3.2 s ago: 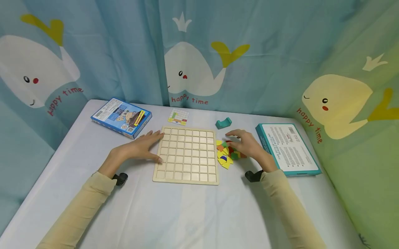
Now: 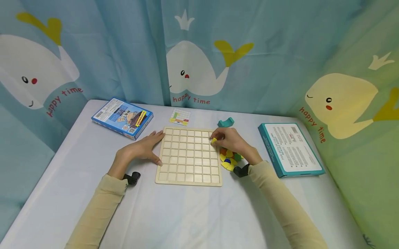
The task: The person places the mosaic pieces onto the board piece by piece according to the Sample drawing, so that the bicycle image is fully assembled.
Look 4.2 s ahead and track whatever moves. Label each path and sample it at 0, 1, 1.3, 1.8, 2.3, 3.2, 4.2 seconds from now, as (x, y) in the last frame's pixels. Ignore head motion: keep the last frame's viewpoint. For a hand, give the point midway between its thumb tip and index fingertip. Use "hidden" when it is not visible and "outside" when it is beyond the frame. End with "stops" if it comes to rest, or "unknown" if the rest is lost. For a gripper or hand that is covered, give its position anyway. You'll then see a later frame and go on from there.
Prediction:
yellow quarter-circle mosaic piece: (214, 140) (192, 140) (187, 142) (183, 145) stops
right hand: (220, 142) (199, 138) (193, 140) (189, 142) (188, 144) (199, 142) (228, 145)

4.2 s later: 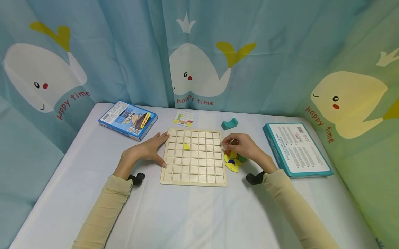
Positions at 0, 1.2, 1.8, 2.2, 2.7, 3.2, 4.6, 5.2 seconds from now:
green square mosaic piece: hidden (230, 145) (224, 142) (216, 141) (205, 139) (195, 140) (179, 145) (179, 145)
right hand: (232, 146) (238, 146) (233, 140) (225, 139) (215, 138) (206, 139) (188, 144) (186, 145)

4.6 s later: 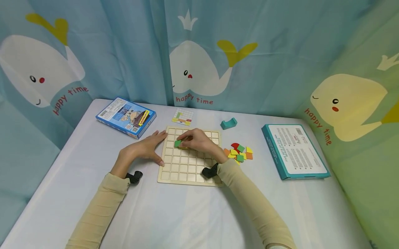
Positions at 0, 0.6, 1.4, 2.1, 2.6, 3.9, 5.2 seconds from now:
green square mosaic piece: (240, 158) (240, 158) (240, 158) hidden hidden (240, 157) (217, 151)
right hand: (186, 143) (185, 144) (193, 144) (209, 146) (227, 151) (249, 159) (226, 152)

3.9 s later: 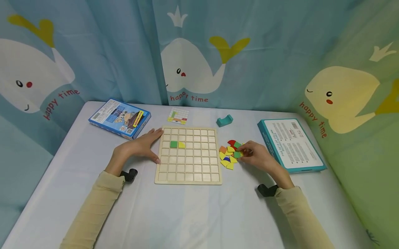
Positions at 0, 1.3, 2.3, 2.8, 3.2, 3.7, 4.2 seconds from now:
green square mosaic piece: (237, 154) (214, 149) (190, 149) (181, 150) (175, 151) stops
right hand: (246, 156) (223, 150) (199, 150) (189, 151) (183, 152) (180, 153) (188, 150)

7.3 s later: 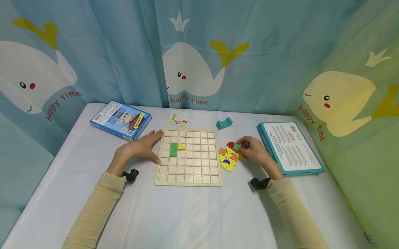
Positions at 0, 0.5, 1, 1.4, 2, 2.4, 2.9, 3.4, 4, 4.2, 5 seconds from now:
green square mosaic piece: (236, 147) (235, 146) (218, 147) (206, 147) (189, 150) (180, 154) (173, 158) stops
right hand: (244, 147) (242, 143) (226, 145) (215, 147) (200, 150) (190, 154) (182, 159) (180, 161) (191, 160) (198, 159) (222, 156)

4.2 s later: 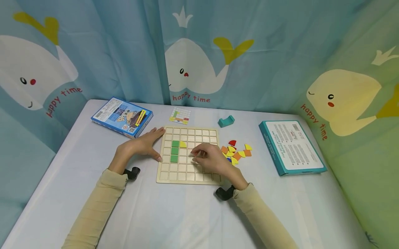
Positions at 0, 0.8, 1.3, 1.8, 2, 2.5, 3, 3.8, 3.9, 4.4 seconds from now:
yellow triangle mosaic piece: (223, 156) (223, 156) (223, 156) (223, 155) (224, 156) (224, 157) (216, 155) (189, 155) (186, 155) (178, 156)
right hand: (200, 157) (224, 155) (232, 156) (231, 157) (231, 157) (231, 157) (223, 155) (198, 153) (195, 154) (187, 155)

